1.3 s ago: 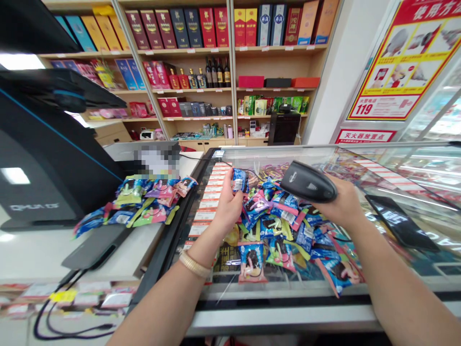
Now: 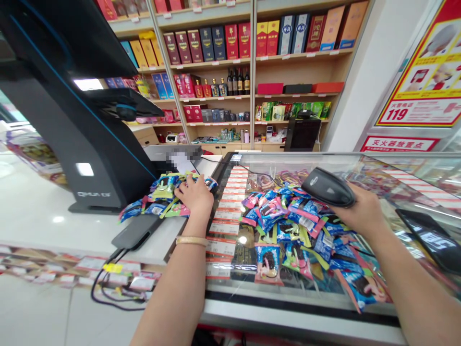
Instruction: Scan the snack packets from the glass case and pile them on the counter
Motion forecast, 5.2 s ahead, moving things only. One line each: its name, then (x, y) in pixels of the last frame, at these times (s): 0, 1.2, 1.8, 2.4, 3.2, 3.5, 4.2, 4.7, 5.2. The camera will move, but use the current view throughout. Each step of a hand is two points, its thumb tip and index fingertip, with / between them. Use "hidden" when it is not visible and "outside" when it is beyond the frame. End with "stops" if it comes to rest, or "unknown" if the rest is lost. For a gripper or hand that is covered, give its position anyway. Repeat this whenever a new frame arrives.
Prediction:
black handheld barcode scanner: (328, 188) (319, 201) (325, 196) (328, 191) (326, 192) (325, 193) (308, 208) (311, 206) (331, 187)
blue and pink snack packet: (193, 181) (257, 183) (261, 183) (277, 193) hidden hidden hidden hidden hidden
blue and green snack packet: hidden hidden hidden hidden (180, 181) (220, 171) (242, 180) (261, 188) (290, 196)
left hand: (204, 187)/(205, 178) (254, 185)/(250, 176) (263, 186)/(254, 183) (269, 196)/(267, 180) (184, 181)/(174, 170) (217, 169)/(214, 164) unknown
right hand: (325, 199)/(327, 193) (315, 210)/(316, 204) (320, 206)/(319, 197) (323, 202)/(326, 198) (323, 202)/(323, 196) (321, 202)/(320, 192) (311, 216)/(310, 212) (314, 214)/(309, 206) (328, 197)/(329, 193)

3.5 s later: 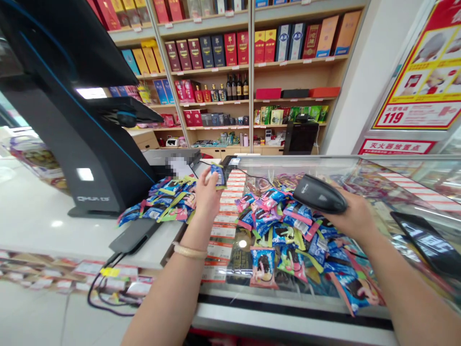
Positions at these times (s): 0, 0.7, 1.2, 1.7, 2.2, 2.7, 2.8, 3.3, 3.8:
black handheld barcode scanner: (320, 196) (304, 211) (307, 209) (326, 190) (324, 191) (321, 193) (321, 193) (317, 198) (308, 207)
blue and green snack packet: (217, 176) (238, 185) (256, 192) (285, 200) (278, 206) stops
blue and pink snack packet: hidden hidden hidden hidden hidden (216, 185) (222, 181) (247, 184) (255, 187)
right hand: (316, 206)/(316, 195) (306, 219)/(305, 215) (309, 217)/(305, 209) (322, 201)/(324, 197) (320, 202)/(324, 200) (318, 203)/(321, 197) (319, 203)/(321, 197) (314, 209)/(313, 201) (309, 216)/(306, 210)

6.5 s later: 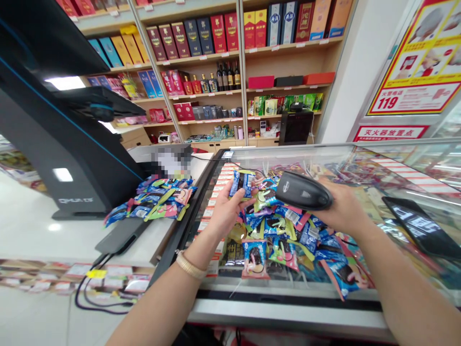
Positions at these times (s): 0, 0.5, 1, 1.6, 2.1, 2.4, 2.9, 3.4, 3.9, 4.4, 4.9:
black handheld barcode scanner: (303, 192) (308, 187) (311, 187) (310, 189) (308, 189) (308, 190) (304, 197) (303, 197) (306, 193) (308, 189) (309, 189)
blue and green snack packet: hidden hidden hidden (155, 188) (156, 177) (192, 177) (227, 178) (233, 182) (240, 184) (249, 186) (249, 186)
left hand: (249, 188)/(245, 181) (241, 187)/(238, 172) (240, 191)/(239, 173) (178, 195)/(166, 185) (154, 180)/(148, 166) (194, 178)/(189, 168) (223, 183)/(231, 179) (228, 178)/(242, 188) (235, 182)/(240, 184) (248, 196)/(252, 181) (197, 193)/(183, 177)
right hand: (301, 202)/(299, 192) (305, 199)/(305, 192) (310, 197)/(308, 192) (309, 198)/(308, 194) (307, 198)/(308, 197) (305, 200)/(305, 196) (303, 205)/(301, 199) (303, 205)/(300, 201) (303, 202)/(302, 196) (306, 199)/(304, 192) (308, 199)/(307, 194)

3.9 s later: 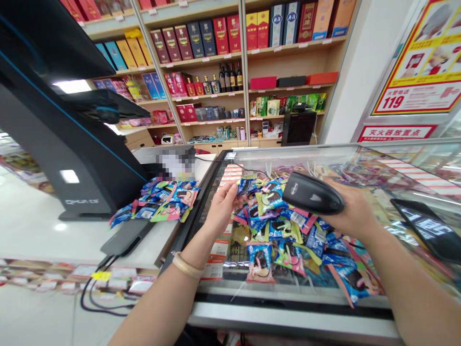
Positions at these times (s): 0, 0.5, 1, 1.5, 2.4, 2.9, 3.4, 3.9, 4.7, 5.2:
black handheld barcode scanner: (313, 194) (314, 191) (316, 191) (314, 191) (295, 183) (295, 188) (303, 181) (313, 175) stops
blue and green snack packet: (246, 185) (255, 187) (255, 187) (255, 187) hidden hidden hidden hidden hidden hidden
blue snack packet: hidden hidden hidden (193, 185) (239, 183) (244, 183) (247, 181) (271, 189) hidden hidden
blue and pink snack packet: hidden hidden hidden hidden hidden hidden hidden hidden (167, 213) (177, 204)
left hand: (239, 183)/(244, 185) (252, 197)/(256, 182) (201, 194)/(187, 178) (197, 190)/(188, 174) (241, 191)/(237, 170) (247, 191)/(244, 173) (248, 188)/(246, 172) (281, 214)/(277, 186) (249, 200)/(246, 176) (175, 214)/(186, 204)
right hand: (309, 203)/(308, 198) (312, 201)/(309, 194) (314, 201)/(313, 196) (310, 202)/(309, 196) (296, 195)/(293, 187) (290, 201)/(285, 182) (299, 192)/(298, 183) (306, 186)/(312, 180) (309, 185)/(310, 176) (310, 183)/(313, 177)

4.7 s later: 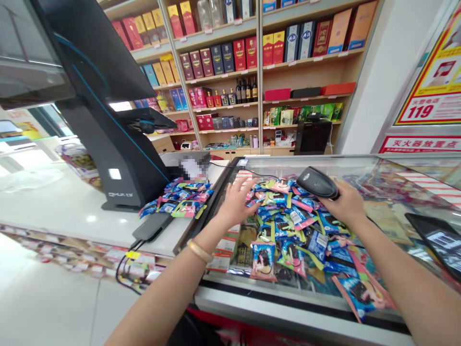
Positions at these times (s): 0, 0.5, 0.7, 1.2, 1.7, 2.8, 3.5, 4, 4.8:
black handheld barcode scanner: (318, 184) (320, 182) (320, 182) (319, 184) (301, 201) (314, 191) (311, 191) (311, 192) (300, 201)
blue and pink snack packet: (185, 209) (194, 203) (194, 197) (248, 180) (259, 190) (280, 186) (280, 186) (280, 186) hidden
blue and green snack packet: hidden hidden hidden hidden hidden (171, 208) (168, 203) (237, 175) (250, 184)
left hand: (256, 204)/(255, 181) (191, 212)/(200, 203) (195, 199)/(200, 193) (253, 187)/(244, 175) (262, 198)/(259, 182) (260, 201)/(259, 189) (175, 209)/(178, 197) (233, 178)/(230, 174) (245, 188)/(247, 181)
right hand: (316, 193)/(319, 184) (317, 192)/(321, 186) (317, 191)/(321, 186) (314, 194)/(317, 185) (304, 208)/(300, 202) (308, 201)/(317, 203) (308, 199)/(316, 202) (306, 201)/(310, 198) (304, 208)/(300, 202)

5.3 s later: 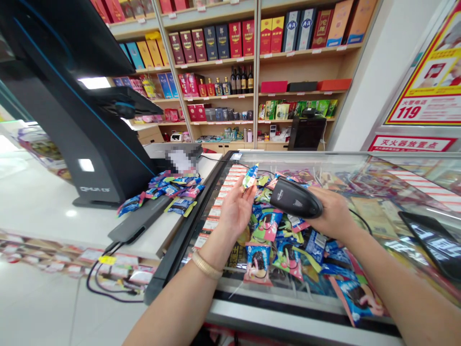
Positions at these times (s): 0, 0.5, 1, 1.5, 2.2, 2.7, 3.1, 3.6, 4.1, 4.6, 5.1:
black handheld barcode scanner: (296, 199) (314, 183) (314, 184) (312, 184) (312, 184) (310, 187) (300, 197) (301, 196) (310, 188) stops
blue and green snack packet: (251, 176) (277, 193) (270, 199) stops
blue and green snack packet: (181, 206) (181, 206) (181, 206) (180, 203) (224, 173) (237, 177) (242, 178) (243, 178) (250, 187) hidden hidden
left hand: (245, 187)/(244, 174) (274, 213)/(275, 187) (262, 198)/(258, 177) (190, 207)/(187, 197) (235, 172)/(224, 172) (245, 181)/(240, 173) (250, 185)/(248, 174) (249, 185)/(248, 174) (252, 190)/(252, 183) (207, 193)/(205, 186) (202, 189)/(201, 184)
right hand: (297, 207)/(296, 201) (309, 193)/(313, 189) (309, 194)/(313, 190) (307, 194)/(310, 187) (307, 193)/(311, 188) (305, 197)/(307, 190) (299, 206)/(296, 199) (299, 205)/(299, 197) (300, 201)/(307, 195) stops

